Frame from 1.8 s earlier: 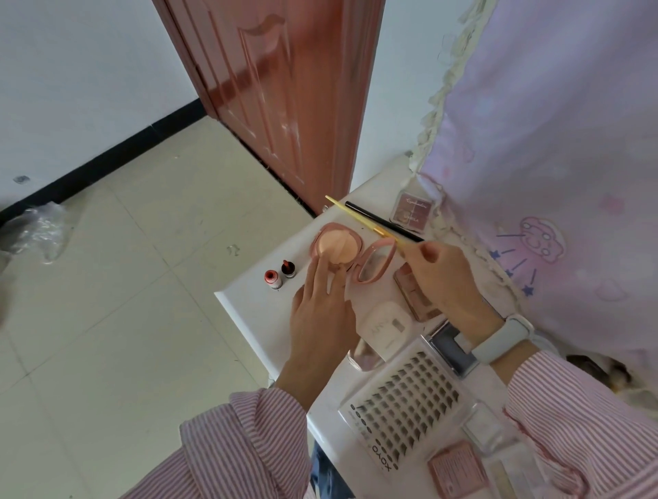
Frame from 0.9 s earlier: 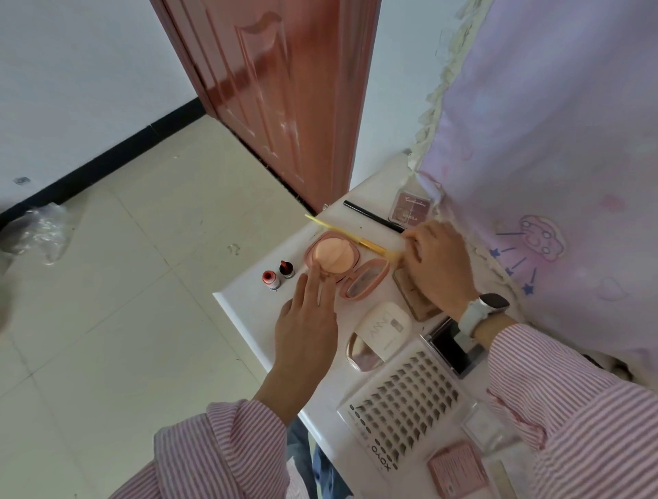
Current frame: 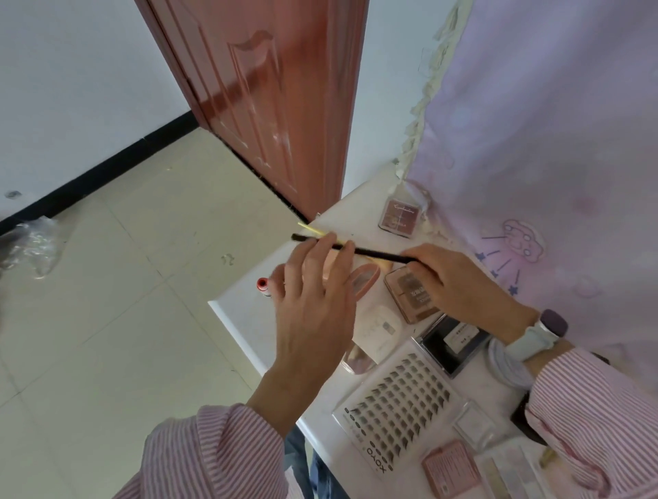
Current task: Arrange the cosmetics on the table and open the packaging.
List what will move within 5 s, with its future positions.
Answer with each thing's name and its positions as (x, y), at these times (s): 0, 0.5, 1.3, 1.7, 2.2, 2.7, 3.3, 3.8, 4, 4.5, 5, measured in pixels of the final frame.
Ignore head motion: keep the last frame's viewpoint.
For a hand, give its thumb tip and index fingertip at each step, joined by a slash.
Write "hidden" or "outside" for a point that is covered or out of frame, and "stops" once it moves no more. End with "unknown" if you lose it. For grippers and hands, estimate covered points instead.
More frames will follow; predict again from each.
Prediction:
black eyebrow pencil: (356, 250) (367, 272) (376, 210) (355, 236) (351, 233) (359, 238) stops
round loose powder jar: (508, 365) (508, 365) (508, 365) (508, 365) (508, 365) (508, 365) (511, 367) (483, 379) (430, 402) (324, 418) (291, 408)
round translucent powder jar lid: (508, 362) (508, 362) hidden hidden hidden hidden (511, 362) (479, 385) (442, 396) (339, 412) (309, 401)
left hand: (343, 271)/(345, 247) (344, 280)/(360, 276) (338, 255)/(334, 234) (312, 319)/(314, 303) (320, 328)/(316, 312) (316, 329)/(315, 311) (365, 360)/(367, 342) (447, 371)/(449, 343) (434, 372)/(429, 348) (307, 351)/(355, 366) (279, 350)/(340, 363)
right hand: (406, 259)/(392, 255) (404, 277)/(389, 234) (398, 226)/(397, 224) (389, 246)/(385, 239) (393, 246)/(384, 238) (434, 256)/(423, 240) (495, 371)/(498, 321) (480, 358)/(495, 364) (418, 418)/(437, 396) (328, 444)/(320, 360) (297, 436)/(286, 337)

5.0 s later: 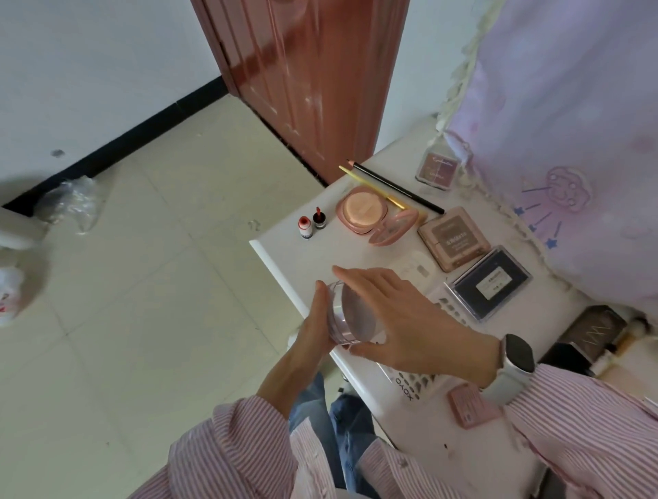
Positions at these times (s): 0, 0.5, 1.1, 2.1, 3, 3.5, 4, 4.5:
round loose powder jar: (340, 313) (338, 308) (338, 298) (304, 273) (309, 269) (312, 267) stops
round translucent powder jar lid: (355, 312) (352, 308) (353, 295) (355, 274) (361, 265) stops
white oval cosmetic bottle: (415, 270) (415, 270) (415, 270) (415, 270) (415, 270) (413, 276) (443, 264) (406, 301)
rose-gold bottle cap: hidden hidden hidden hidden hidden (393, 292) (434, 258) (436, 289)
left hand: (321, 278)/(377, 294) (328, 265)/(368, 291) (330, 257)/(363, 297) (274, 259)/(283, 255) (323, 293)/(284, 251) (329, 292)/(283, 249) (337, 286)/(307, 253) (411, 317)/(390, 273)
right hand: (339, 349)/(331, 262) (361, 342)/(325, 278) (329, 316)/(346, 252) (360, 305)/(372, 287) (380, 293)/(373, 279) (389, 312)/(394, 274) (425, 265)/(425, 247) (430, 260)/(418, 283)

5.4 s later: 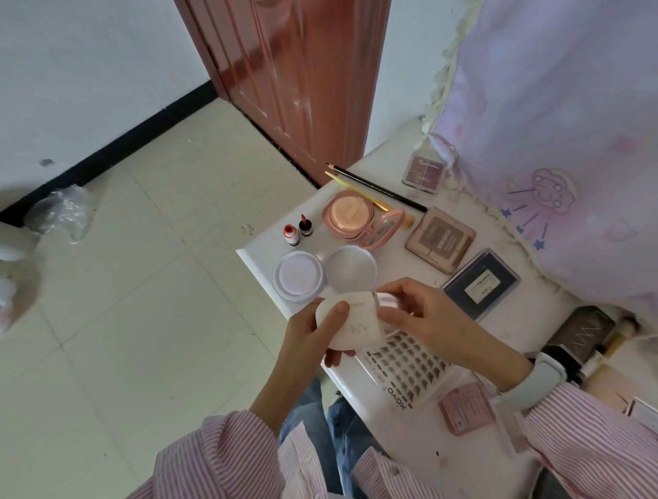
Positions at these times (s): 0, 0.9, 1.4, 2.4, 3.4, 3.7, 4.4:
white oval cosmetic bottle: (352, 320) (324, 324) (325, 316) (326, 320) hidden hidden (331, 308)
rose-gold bottle cap: (389, 313) (375, 305) (370, 302) stops
small clear four-color eyeshadow palette: (424, 173) (424, 173) (424, 173) (429, 163) (433, 218) (445, 191) (407, 154)
left hand: (349, 298)/(350, 311) (341, 330)/(325, 310) (343, 322)/(319, 306) (348, 330)/(310, 302) (436, 192)/(431, 194) (448, 167)/(443, 176) (394, 141)/(398, 146)
right hand: (372, 307)/(370, 296) (378, 301)/(378, 279) (396, 272)/(401, 265) (418, 178)/(422, 148) (440, 239)/(425, 203) (451, 197)/(442, 172) (449, 155)/(437, 161)

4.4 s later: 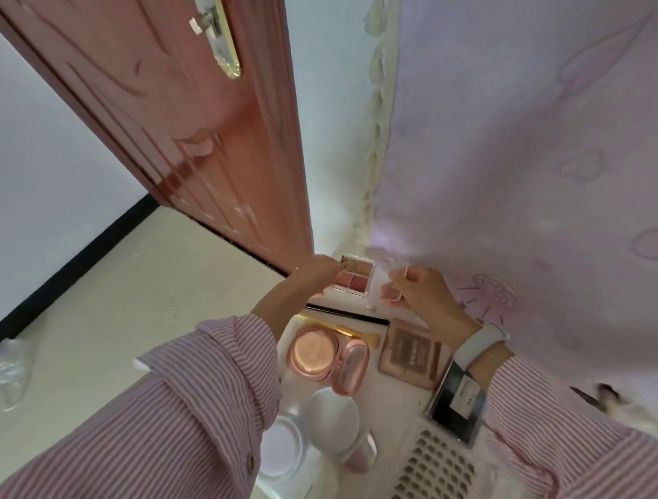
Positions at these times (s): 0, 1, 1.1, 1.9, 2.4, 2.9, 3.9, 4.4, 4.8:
tan square contour palette: (412, 354) (404, 350) (411, 348) (496, 461) (502, 477) (453, 368) (440, 338) stops
black rectangular mirrored powder compact: (460, 401) (460, 401) (460, 401) (460, 401) (460, 401) (460, 401) (471, 429) (521, 412) outside
left hand: (339, 269)/(344, 272) (356, 312)/(357, 293) (362, 325)/(364, 305) (461, 426)/(510, 448) (483, 434)/(503, 431) (441, 370)/(454, 369) (426, 403)/(415, 380) (438, 426)/(443, 412) (470, 424)/(519, 450)
right hand: (393, 272)/(384, 279) (410, 388)/(413, 343) (411, 384)/(411, 336) (526, 494)/(491, 429) (559, 443)/(523, 425) (504, 310)/(489, 299) (481, 417)/(437, 381) (489, 416)/(474, 355) (502, 466)/(473, 424)

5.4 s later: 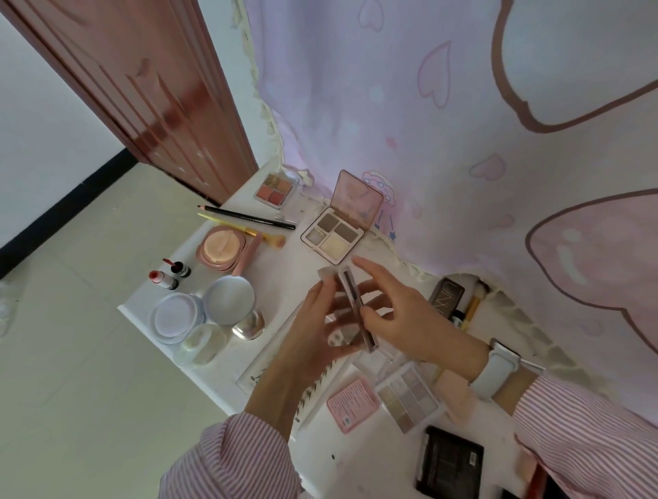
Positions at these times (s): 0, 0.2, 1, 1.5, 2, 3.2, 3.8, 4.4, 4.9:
black rectangular mirrored powder compact: (356, 308) (349, 301) (351, 297) (361, 287) (383, 269) (388, 270) (375, 279) stops
clear false eyelash box: (269, 365) (269, 365) (269, 365) (269, 365) (269, 365) (269, 365) (291, 369) (304, 370) (295, 303)
left hand: (341, 278)/(354, 283) (340, 298)/(348, 282) (337, 265)/(359, 284) (348, 266)/(372, 284) (345, 265)/(344, 252) (392, 297)/(346, 250) (273, 385)/(242, 361) (283, 359)/(286, 347) (315, 344)/(312, 299)
right hand: (354, 305)/(340, 257) (372, 294)/(360, 264) (358, 298)/(338, 281) (381, 280)/(368, 271) (418, 256)/(407, 238) (426, 269)/(410, 252) (305, 355)/(324, 295) (314, 316)/(314, 291) (313, 300)/(295, 280)

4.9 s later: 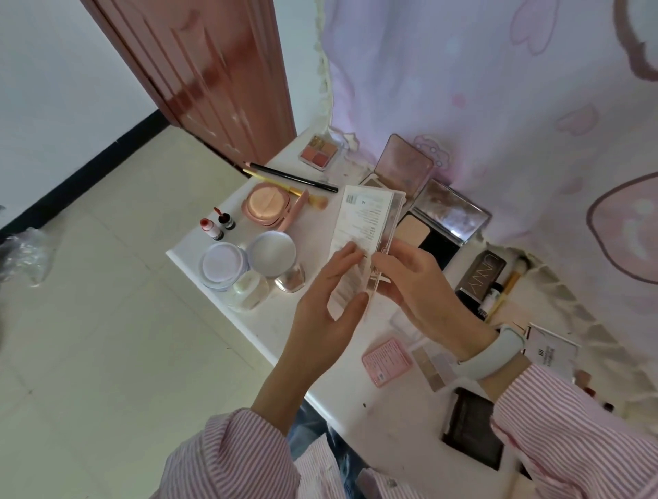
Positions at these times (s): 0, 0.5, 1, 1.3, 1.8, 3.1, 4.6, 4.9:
clear false eyelash box: (362, 245) (364, 252) (371, 260) (365, 238) (345, 250) (346, 283) (364, 275) (364, 275)
left hand: (366, 293)/(365, 251) (351, 284)/(365, 252) (363, 278)/(364, 246) (369, 275)/(370, 243) (334, 230)/(335, 225) (298, 267)/(307, 258) (341, 331)/(336, 308) (334, 376)/(342, 342)
right hand: (366, 252)/(350, 232) (377, 264)/(362, 228) (371, 265)/(364, 242) (371, 270)/(368, 247) (356, 271)/(351, 240) (408, 197)/(392, 194) (414, 325)/(401, 298) (394, 388)/(380, 357)

